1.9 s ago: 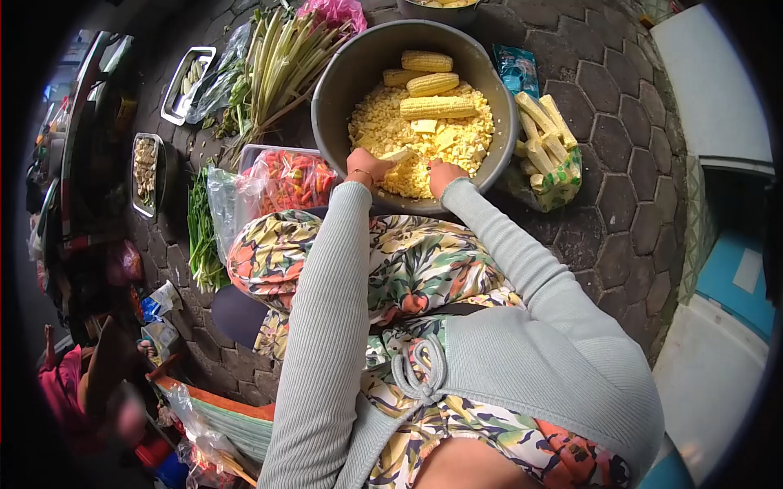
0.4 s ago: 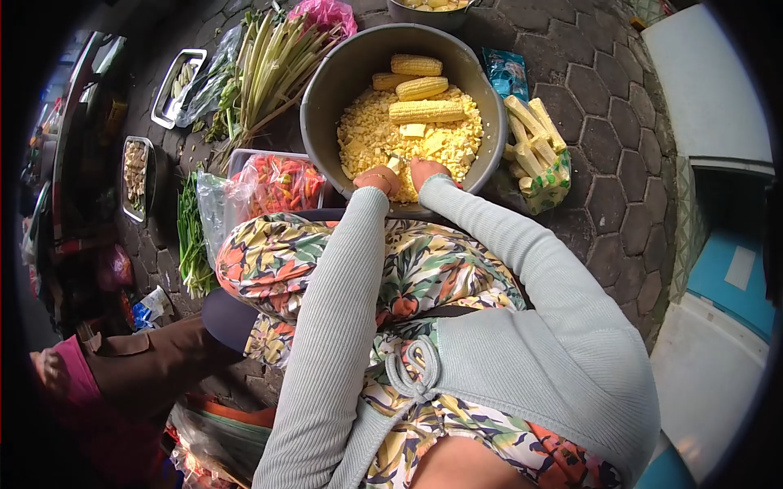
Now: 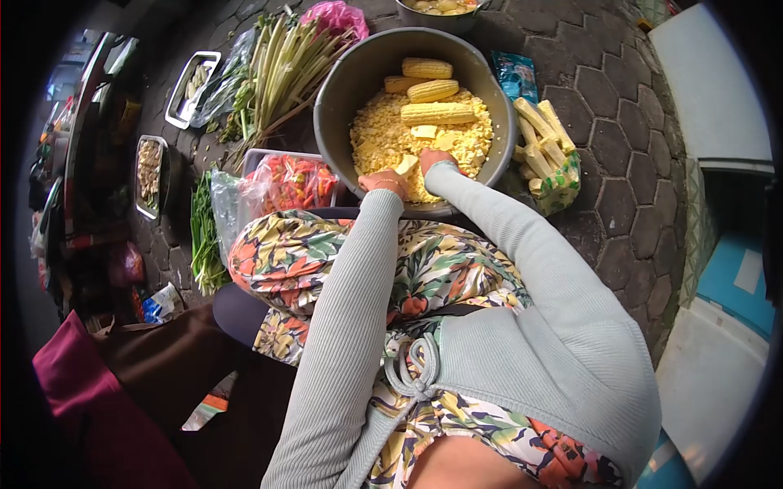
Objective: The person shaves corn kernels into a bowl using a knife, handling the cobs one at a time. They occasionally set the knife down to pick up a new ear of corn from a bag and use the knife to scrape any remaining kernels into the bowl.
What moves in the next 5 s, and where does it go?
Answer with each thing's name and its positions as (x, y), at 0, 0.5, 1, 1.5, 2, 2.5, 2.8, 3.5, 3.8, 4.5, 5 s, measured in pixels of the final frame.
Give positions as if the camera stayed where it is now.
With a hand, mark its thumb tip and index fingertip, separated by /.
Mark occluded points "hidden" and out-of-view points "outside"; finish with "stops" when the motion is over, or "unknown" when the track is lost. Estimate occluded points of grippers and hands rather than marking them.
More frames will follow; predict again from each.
red-handled knife: hidden hidden hidden hidden hidden (440, 161) (446, 170) (445, 149) (438, 152) (462, 142) (452, 145)
pale stripped corn cob: (404, 167) (407, 166) (402, 173) (406, 164) (405, 171) (407, 135) (468, 118) (535, 119) stops
long yellow ear of corn: (438, 114) (438, 114) (438, 114) (438, 114) (438, 114) (438, 114) (438, 114) (438, 114) (438, 114) (436, 113) (402, 111)
left hand: (395, 194)/(387, 184) (395, 173)/(387, 176) (395, 183)/(387, 187) (401, 182)/(393, 186) (406, 189)/(393, 189) (413, 144)/(391, 156) (480, 131)/(452, 131) (523, 107)/(502, 113) (427, 96)/(420, 110) (415, 126)/(410, 104) (398, 124)/(384, 106)
right hand: (427, 166)/(432, 160) (434, 171)/(439, 169) (430, 181)/(435, 177) (423, 165)/(427, 164) (434, 165)/(438, 164) (439, 183)/(443, 177) (433, 174)/(435, 165) (437, 165)/(435, 159) (434, 170)/(434, 161) (452, 155)/(455, 146) (449, 154)/(446, 155)

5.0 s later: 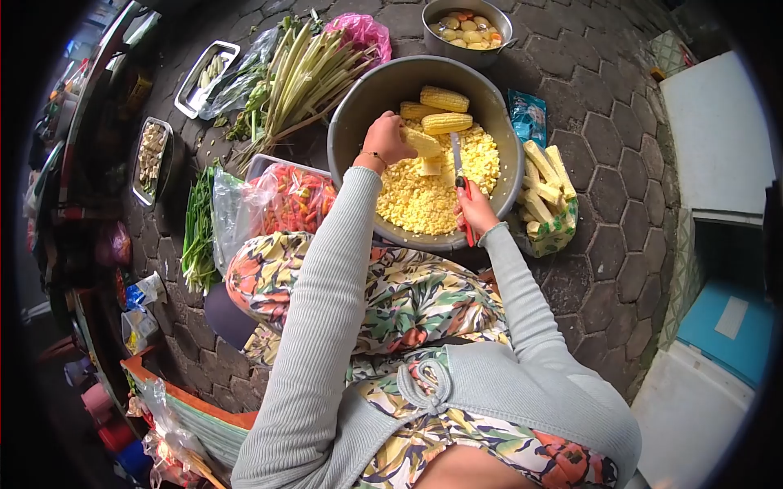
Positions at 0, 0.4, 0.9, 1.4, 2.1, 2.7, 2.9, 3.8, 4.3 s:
red-handled knife: (461, 182) (430, 176) (427, 172) (420, 171) (418, 178) (426, 178) (417, 177) (426, 191) (431, 177)
long yellow ear of corn: (418, 142) (404, 147) (403, 149) (402, 153) (401, 161) (402, 162) (398, 161) (403, 165) (407, 163)
left hand: (413, 154)/(402, 134) (405, 157)/(389, 132) (411, 163)/(394, 142) (404, 164)/(396, 144) (400, 169)/(393, 149) (401, 170)/(390, 149) (401, 170)/(388, 150) (402, 174)/(396, 153) (405, 167)/(397, 146)
right hand: (457, 190)/(454, 191) (432, 185)/(440, 187) (429, 180)/(436, 180) (425, 178)/(431, 179) (423, 185)/(427, 182) (428, 189)/(435, 188) (420, 184)/(428, 184) (430, 211)/(434, 209) (434, 185)/(442, 184)

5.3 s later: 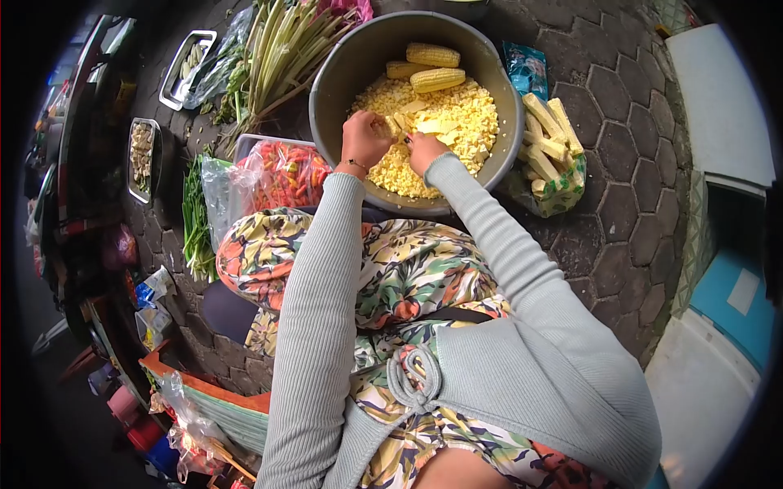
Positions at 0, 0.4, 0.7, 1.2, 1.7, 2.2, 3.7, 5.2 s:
red-handled knife: (407, 138) (412, 146) (411, 138) (428, 139) (448, 141) (412, 134) (433, 146) (439, 158)
left hand: (394, 140)/(381, 123) (393, 136)/(379, 121) (390, 134)/(376, 120) (391, 140)/(380, 127) (391, 120)/(375, 108) (394, 126)/(378, 109) (390, 129)/(384, 110) (393, 130)/(385, 113)
right hand: (415, 150)/(420, 146) (421, 151)/(423, 149) (416, 147)/(418, 142) (415, 157)/(418, 150) (449, 152)/(455, 156) (416, 142)/(426, 142) (436, 156)/(444, 155) (442, 167)/(450, 167)

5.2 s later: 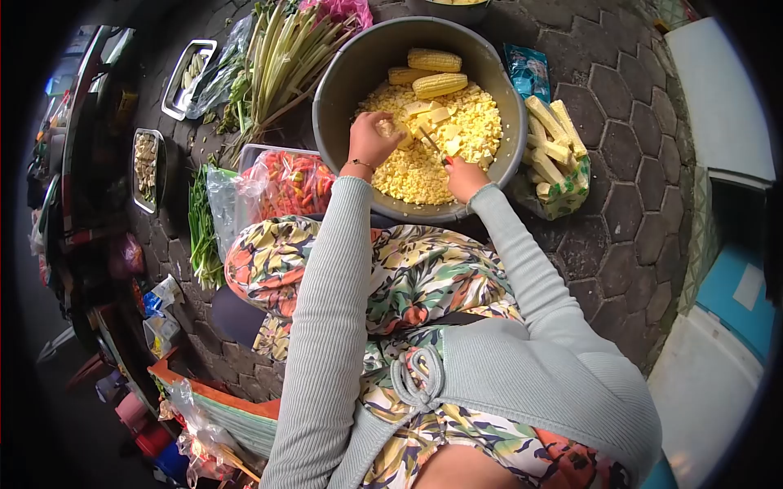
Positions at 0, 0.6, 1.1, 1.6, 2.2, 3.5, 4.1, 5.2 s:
red-handled knife: (444, 160) (421, 143) (421, 145) (428, 147) (420, 142) (419, 145) (415, 141) (416, 159)
right hand: (447, 169)/(455, 169) (425, 152)/(434, 151) (426, 152)/(433, 153) (433, 157)/(440, 155) (426, 160)/(429, 155) (425, 155)/(429, 149) (424, 159)/(424, 152) (424, 168)/(426, 163)

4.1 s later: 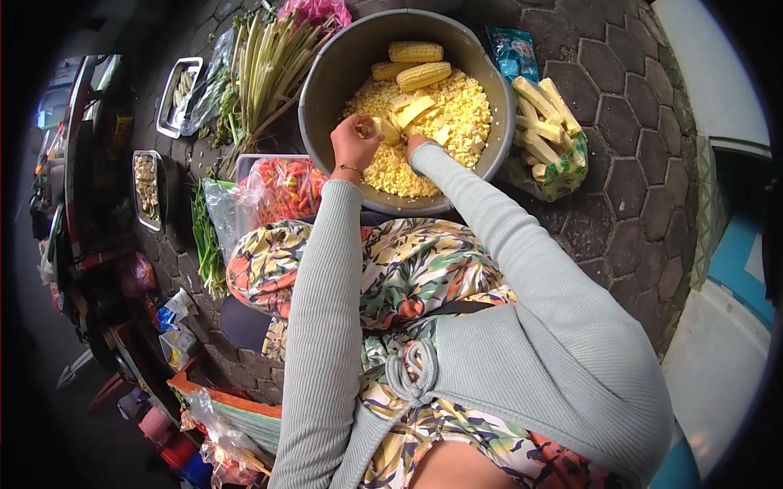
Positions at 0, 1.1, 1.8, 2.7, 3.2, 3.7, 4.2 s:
red-handled knife: (405, 138) (405, 156) (393, 141) (407, 153) (417, 147) (404, 138) (418, 150)
right hand: (415, 156)/(416, 148) (414, 165)/(416, 160) (401, 140)/(405, 147) (416, 159)/(420, 156) (425, 160)/(429, 156) (409, 151)/(414, 153) (423, 163)/(428, 160)

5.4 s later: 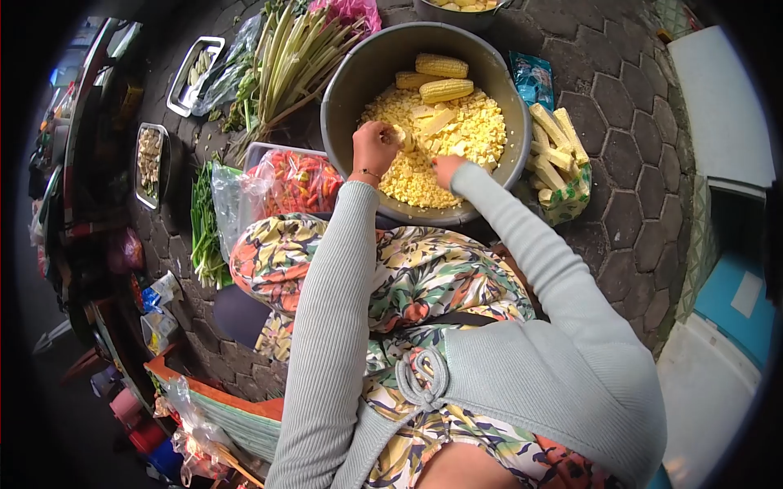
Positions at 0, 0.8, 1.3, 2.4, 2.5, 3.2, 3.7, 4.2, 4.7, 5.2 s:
red-handled knife: (432, 160) (427, 154) (432, 150) (422, 156) (416, 151) (420, 145) (413, 146) (422, 152) (421, 152) (421, 162)
right hand: (435, 172)/(439, 167) (436, 162)/(439, 158) (436, 160)/(443, 157) (429, 169)/(435, 168) (424, 162)/(430, 161) (423, 153)/(432, 154) (421, 150)/(423, 150) (428, 163)/(429, 158) (428, 176)/(430, 168) (427, 170)/(431, 168)

